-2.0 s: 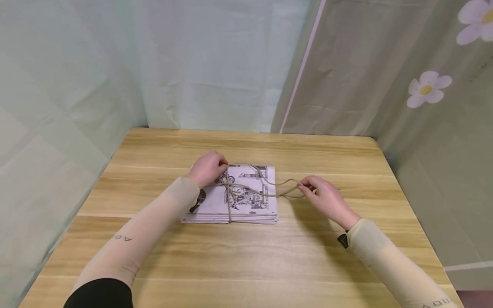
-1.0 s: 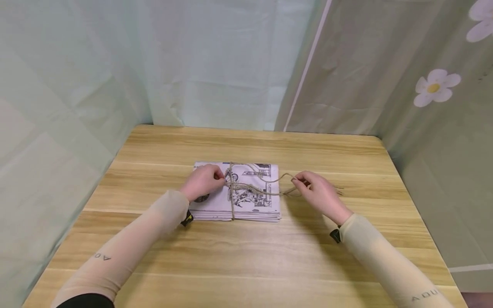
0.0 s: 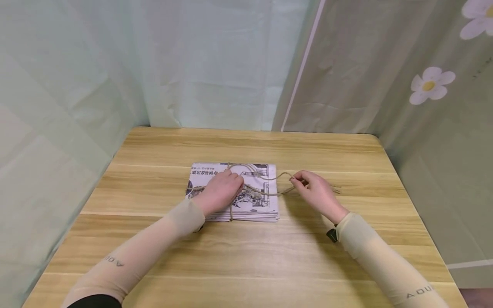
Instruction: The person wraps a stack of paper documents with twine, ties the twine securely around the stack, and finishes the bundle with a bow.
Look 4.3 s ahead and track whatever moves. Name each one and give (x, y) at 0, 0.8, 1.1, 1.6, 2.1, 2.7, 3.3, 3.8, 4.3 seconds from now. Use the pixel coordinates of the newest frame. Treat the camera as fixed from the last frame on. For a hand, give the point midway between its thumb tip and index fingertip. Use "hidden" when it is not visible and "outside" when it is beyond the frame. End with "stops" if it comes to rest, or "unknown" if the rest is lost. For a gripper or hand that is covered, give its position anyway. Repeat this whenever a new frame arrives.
left hand: (233, 189) (261, 221) (250, 208) (230, 184) (229, 186) (230, 188) (231, 188) (234, 190) unknown
right hand: (283, 181) (275, 178) (277, 177) (251, 216) (265, 215) (295, 214) (314, 219) (285, 179) unknown

